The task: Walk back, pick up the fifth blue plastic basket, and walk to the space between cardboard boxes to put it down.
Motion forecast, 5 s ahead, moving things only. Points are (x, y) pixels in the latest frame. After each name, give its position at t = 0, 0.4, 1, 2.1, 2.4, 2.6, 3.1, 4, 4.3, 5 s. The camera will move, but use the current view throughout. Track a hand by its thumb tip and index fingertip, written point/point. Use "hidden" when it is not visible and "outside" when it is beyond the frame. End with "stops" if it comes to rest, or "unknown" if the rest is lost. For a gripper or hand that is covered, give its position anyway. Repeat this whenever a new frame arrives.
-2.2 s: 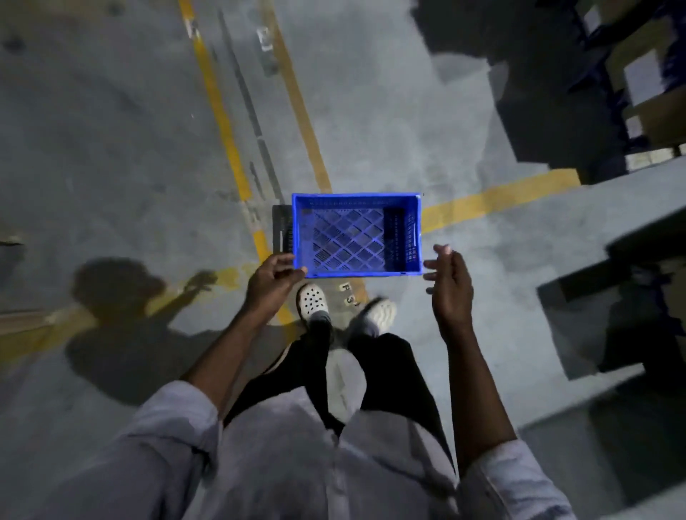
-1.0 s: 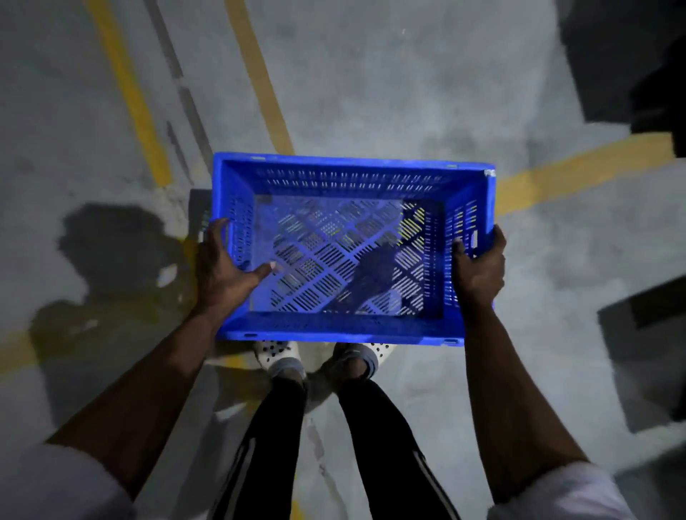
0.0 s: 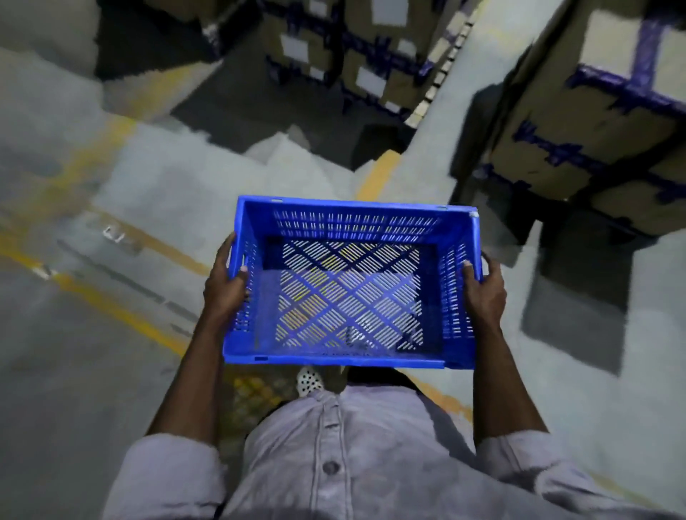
blue plastic basket: (354, 283) (436, 295) (598, 340) outside outside outside outside outside outside outside
left hand: (243, 269)/(232, 234) (347, 222)/(348, 199) (548, 224)/(556, 208) outside outside outside outside outside outside outside
right hand: (469, 261)/(481, 250) (572, 322)/(591, 315) outside outside outside outside outside outside outside outside

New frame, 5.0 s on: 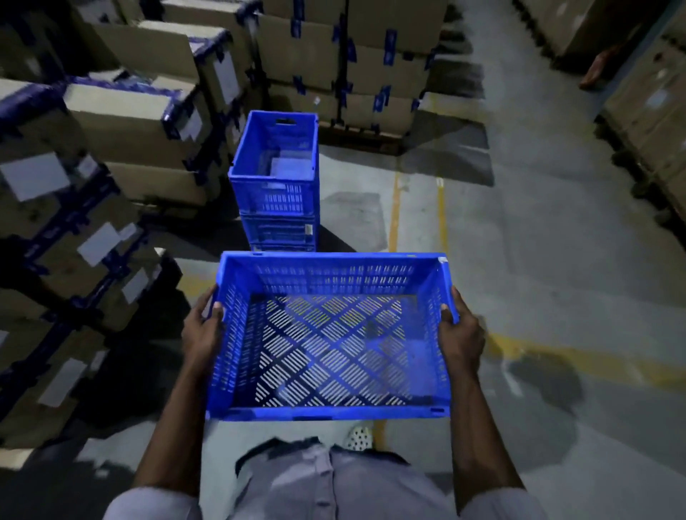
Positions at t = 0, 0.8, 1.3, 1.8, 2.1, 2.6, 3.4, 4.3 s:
blue plastic basket: (332, 336) (319, 161) (317, 134) (303, 122) (293, 121) (278, 120) (274, 123) (270, 125)
left hand: (218, 298)/(215, 283) (227, 157)/(222, 145) (242, 150)/(231, 142) (241, 147)/(231, 139) (240, 148)/(230, 141) (235, 149)/(222, 145) (224, 143)/(209, 143) (212, 148)/(199, 144)
right hand: (442, 306)/(455, 288) (386, 117)/(389, 105) (351, 84)/(347, 76) (319, 73)/(314, 66) (303, 74)/(297, 67) (281, 72)/(272, 66) (284, 84)/(273, 70) (286, 90)/(274, 73)

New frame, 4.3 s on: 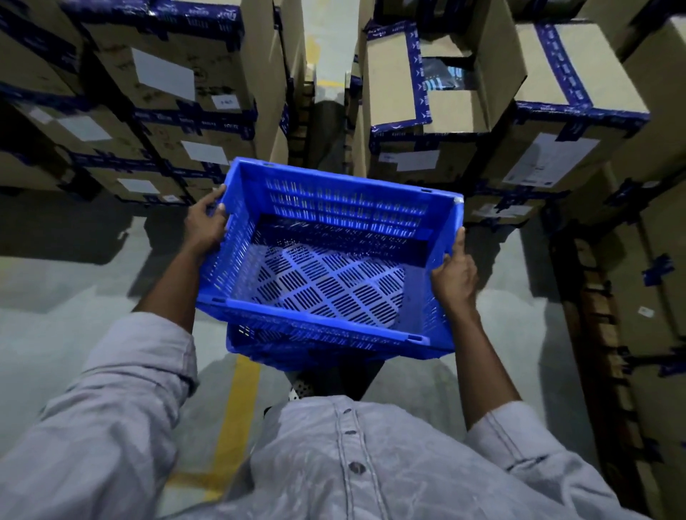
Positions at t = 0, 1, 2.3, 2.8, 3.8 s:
left hand: (219, 202)/(220, 184) (210, 232)/(205, 214) (212, 228)/(207, 212) (331, 282)/(310, 258) (340, 291)/(319, 273)
right hand: (439, 260)/(466, 227) (441, 231)/(456, 196) (432, 235)/(449, 199) (395, 232)/(398, 197) (338, 215)/(335, 168)

